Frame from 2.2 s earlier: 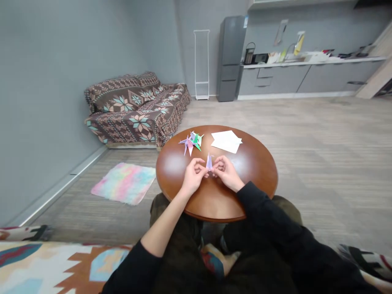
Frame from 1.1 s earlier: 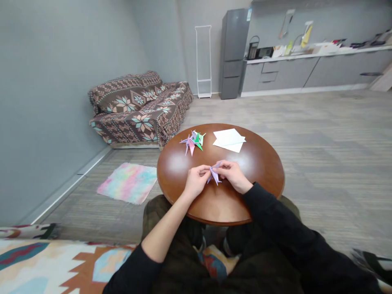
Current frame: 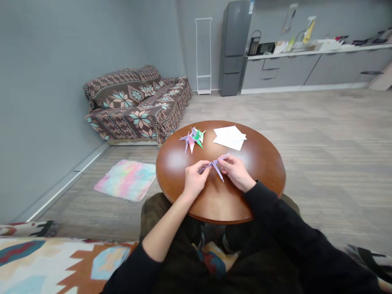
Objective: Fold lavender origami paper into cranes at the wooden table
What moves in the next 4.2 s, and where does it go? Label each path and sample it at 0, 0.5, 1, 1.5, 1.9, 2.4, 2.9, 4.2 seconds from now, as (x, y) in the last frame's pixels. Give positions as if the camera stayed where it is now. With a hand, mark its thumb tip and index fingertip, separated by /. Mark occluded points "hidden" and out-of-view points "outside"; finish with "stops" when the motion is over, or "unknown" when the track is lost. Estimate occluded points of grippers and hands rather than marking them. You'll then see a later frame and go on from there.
lavender paper crane: (216, 166) (213, 169) (215, 168) (210, 169) (212, 167) (211, 169) (210, 173) (205, 166)
right hand: (218, 160)/(219, 162) (214, 166)/(217, 167) (214, 163)/(216, 162) (210, 168)/(213, 169) (212, 167)/(215, 170) (211, 168)/(214, 171) (211, 171)/(213, 174) (217, 161)/(216, 165)

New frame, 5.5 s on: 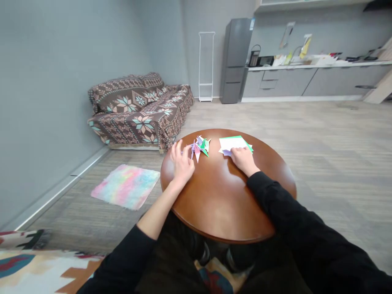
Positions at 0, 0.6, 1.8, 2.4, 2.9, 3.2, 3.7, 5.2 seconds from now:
lavender origami paper sheet: (232, 145) (226, 178) (240, 202) (242, 208) (242, 223) (244, 226) stops
left hand: (191, 161)/(193, 148) (217, 177)/(229, 173) (239, 185)/(233, 185) (234, 187)/(232, 182) (235, 190)/(233, 184) stops
right hand: (229, 157)/(230, 150) (240, 195)/(239, 197) (236, 188)/(241, 195) (239, 191)/(240, 197) (238, 196)/(236, 204) (238, 197)/(237, 205) stops

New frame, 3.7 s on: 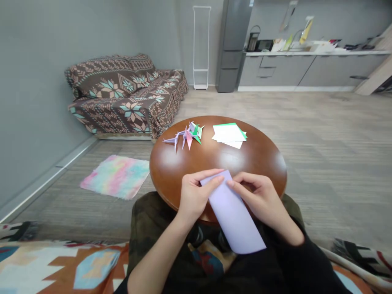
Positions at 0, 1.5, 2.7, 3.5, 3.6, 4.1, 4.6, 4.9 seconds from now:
lavender origami paper sheet: (234, 214) (234, 212) (234, 214) (239, 213) (240, 214) (240, 214) (243, 222) (243, 222)
left hand: (225, 177)/(223, 172) (224, 177)/(222, 171) (223, 179)/(221, 172) (224, 181)/(221, 178) (224, 181)/(221, 178) (224, 182)/(221, 178) (224, 187)/(225, 181) (225, 188)/(226, 178)
right hand: (228, 183)/(230, 193) (227, 183)/(228, 193) (227, 183)/(228, 193) (225, 186)/(229, 198) (225, 186)/(229, 197) (225, 186)/(229, 198) (223, 193)/(229, 203) (222, 194)/(230, 204)

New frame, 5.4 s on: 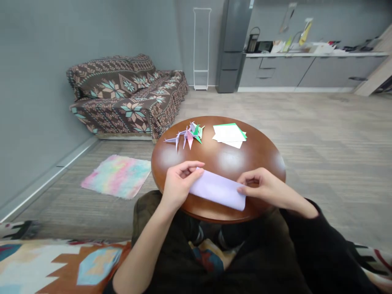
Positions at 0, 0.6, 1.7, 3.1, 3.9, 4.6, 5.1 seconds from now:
lavender origami paper sheet: (217, 189) (227, 193) (225, 188) stops
left hand: (206, 171)/(205, 167) (222, 198)/(218, 199) (223, 169)/(221, 166) stops
right hand: (236, 191)/(238, 194) (233, 173)/(236, 172) (223, 177)/(222, 171) stops

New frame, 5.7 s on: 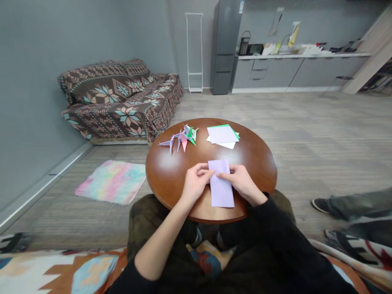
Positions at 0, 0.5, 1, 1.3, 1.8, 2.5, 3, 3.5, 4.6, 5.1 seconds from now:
lavender origami paper sheet: (220, 185) (218, 179) (219, 176) (219, 176) (218, 176) (215, 170) stops
left hand: (216, 171)/(213, 169) (213, 170)/(207, 166) (215, 172)/(211, 170) (212, 172)/(211, 170) (213, 179)/(213, 172) (211, 174)/(211, 165) (207, 175)/(210, 165) (205, 175)/(210, 163) (205, 175)/(208, 162) (210, 175)/(208, 162)
right hand: (216, 175)/(215, 172) (218, 178)/(224, 166) (218, 175)/(227, 165) (218, 175)/(227, 166) (218, 176)/(224, 164) (220, 171)/(215, 166) (215, 175)/(214, 165) stops

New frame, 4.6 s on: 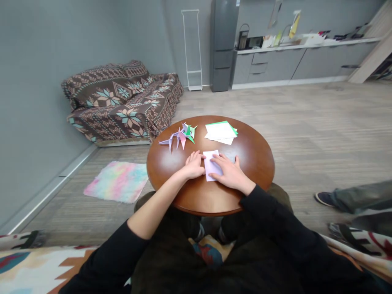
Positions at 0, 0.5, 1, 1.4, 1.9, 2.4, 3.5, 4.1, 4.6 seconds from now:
lavender origami paper sheet: (211, 166) (211, 166) (213, 165) (213, 165) (213, 165) (213, 164) (215, 168) (219, 170) (218, 171)
left hand: (203, 172)/(206, 159) (208, 171)/(206, 158) (208, 172)/(207, 159) (209, 172)/(209, 159) (209, 174)/(209, 159) (209, 174)/(209, 159) (214, 169)/(214, 160) (218, 161)/(217, 156) (218, 162)/(219, 153)
right hand: (211, 174)/(209, 161) (209, 173)/(209, 161) (215, 159)/(218, 155) (214, 169)/(218, 154) (214, 170)/(217, 155) (214, 170)/(217, 155) (217, 167)/(213, 156) (220, 158)/(216, 160) (221, 162)/(218, 161)

